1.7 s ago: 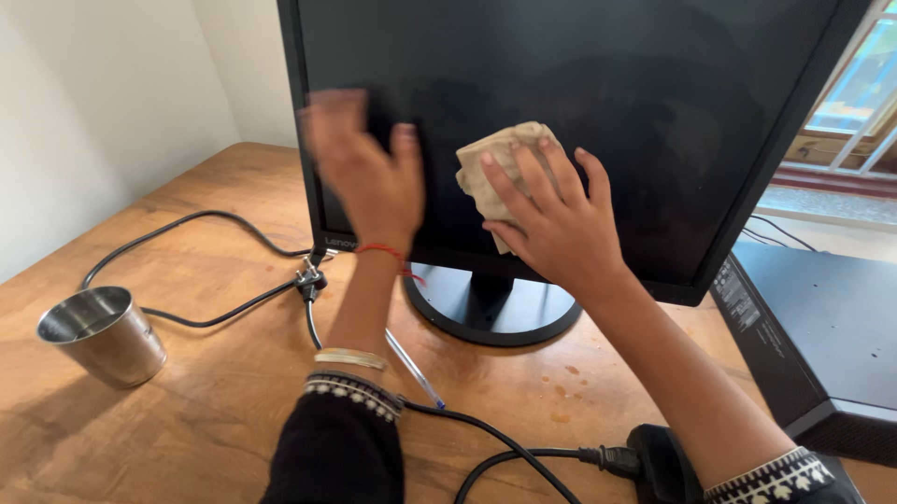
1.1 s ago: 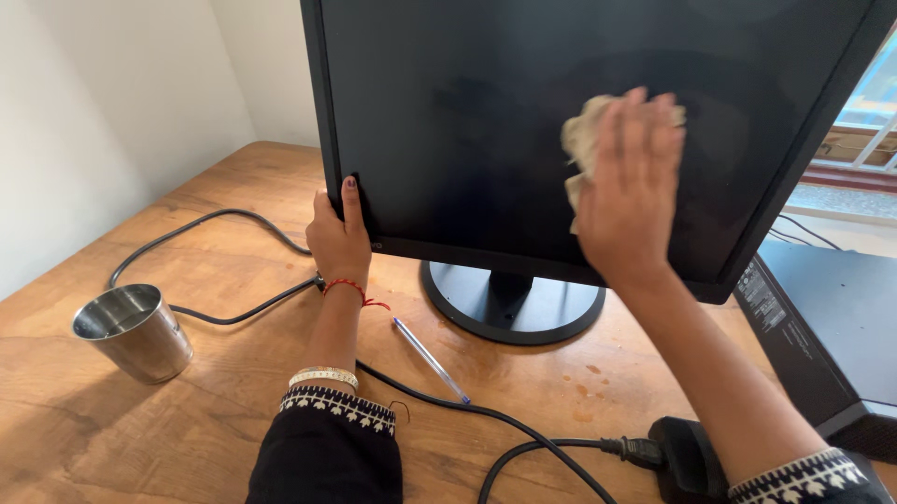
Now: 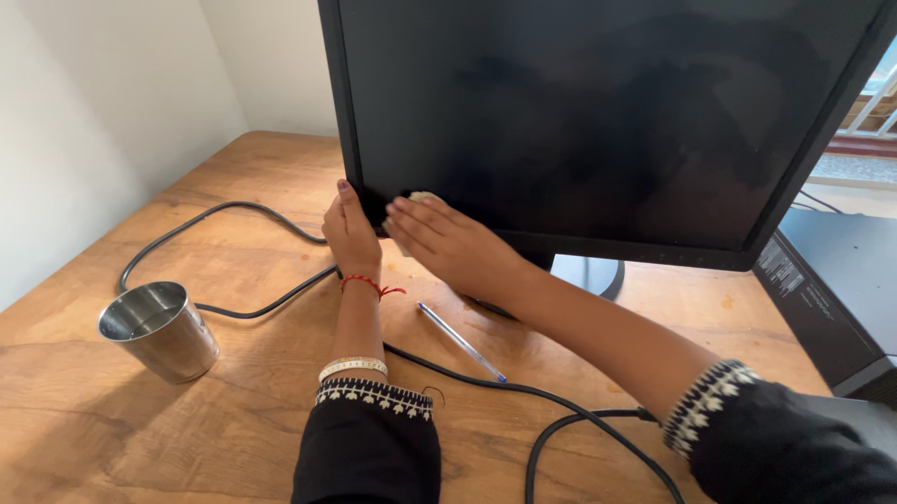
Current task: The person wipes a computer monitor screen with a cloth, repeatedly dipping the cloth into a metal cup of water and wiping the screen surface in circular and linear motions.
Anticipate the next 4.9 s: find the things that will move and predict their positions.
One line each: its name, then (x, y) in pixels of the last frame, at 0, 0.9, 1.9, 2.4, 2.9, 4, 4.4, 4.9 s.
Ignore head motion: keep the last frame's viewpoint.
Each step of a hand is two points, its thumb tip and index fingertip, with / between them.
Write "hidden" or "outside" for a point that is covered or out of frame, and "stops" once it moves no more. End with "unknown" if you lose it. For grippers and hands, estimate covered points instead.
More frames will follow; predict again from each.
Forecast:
beige cleaning cloth: (413, 217) (467, 237) (663, 158) (577, 186) (525, 306) (570, 191) (451, 208) (421, 127)
left hand: (339, 182)/(366, 214) (359, 180)/(367, 208) (363, 177)/(368, 198) (361, 178)/(369, 200) (573, 214)/(587, 170) (358, 189)/(368, 228) (351, 188)/(369, 229) (348, 190)/(373, 220)
right hand: (420, 250)/(392, 218) (486, 263)/(446, 248) (678, 159)/(682, 109) (584, 209)/(569, 174) (507, 320)/(475, 318) (563, 230)/(544, 190) (453, 242)/(426, 212) (420, 170)/(392, 136)

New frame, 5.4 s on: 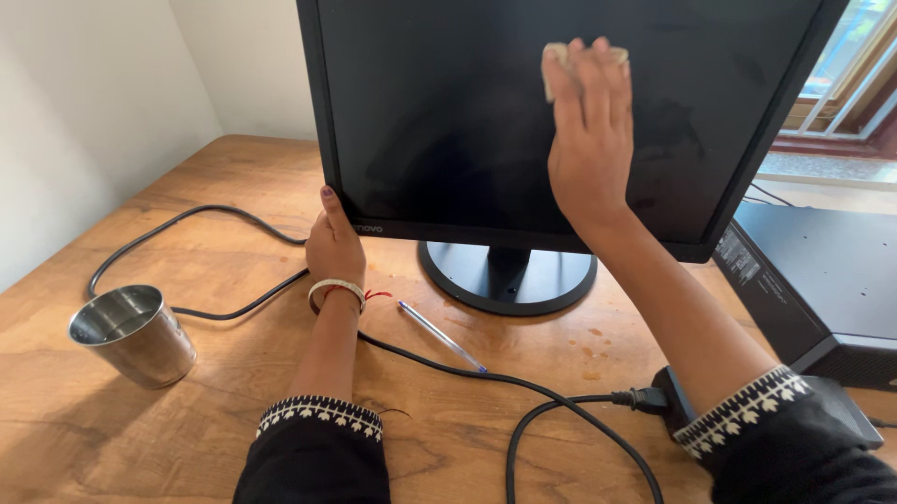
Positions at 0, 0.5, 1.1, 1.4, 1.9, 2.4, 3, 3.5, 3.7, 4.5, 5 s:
beige cleaning cloth: (582, 76) (485, 210) (730, 125) (691, 166) (636, 229) (635, 241) (643, 271) (647, 280) (661, 284) (671, 259) (719, 222)
left hand: (325, 188)/(355, 235) (345, 189)/(351, 235) (353, 193)/(329, 213) (488, 212)/(444, 149) (542, 259)/(584, 215) (551, 268)/(582, 214) (550, 271)/(582, 217) (552, 269)/(582, 217) (552, 269)/(584, 219) (552, 269)/(583, 220) (628, 246)/(679, 214)
right hand: (570, 97)/(554, 53) (492, 240)/(456, 219) (709, 162)/(727, 98) (671, 200)/(688, 143) (636, 254)/(614, 240) (616, 251)/(604, 237) (638, 253)/(629, 238) (635, 266)/(627, 239) (655, 253)/(658, 243) (670, 233)/(686, 197) (711, 203)/(734, 169)

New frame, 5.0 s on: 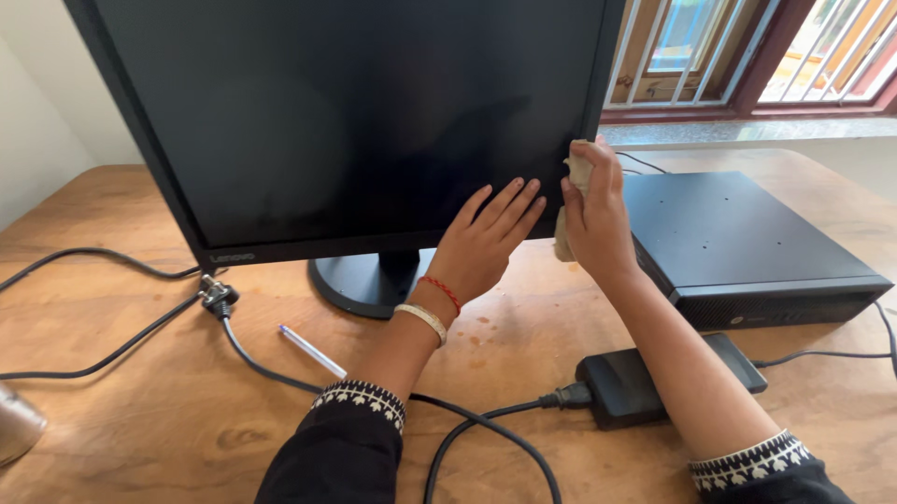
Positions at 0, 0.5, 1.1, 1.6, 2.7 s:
beige cleaning cloth: (573, 199) (574, 178) (571, 202) (566, 221) (557, 247)
left hand: (500, 233)/(539, 195) (505, 256)/(536, 202) (503, 257)/(536, 205) (502, 252)/(534, 207) (497, 261)/(528, 209)
right hand: (565, 181)/(576, 146) (567, 168)/(599, 115) (581, 177)/(619, 134) (573, 193)/(607, 155) (561, 218)/(588, 224)

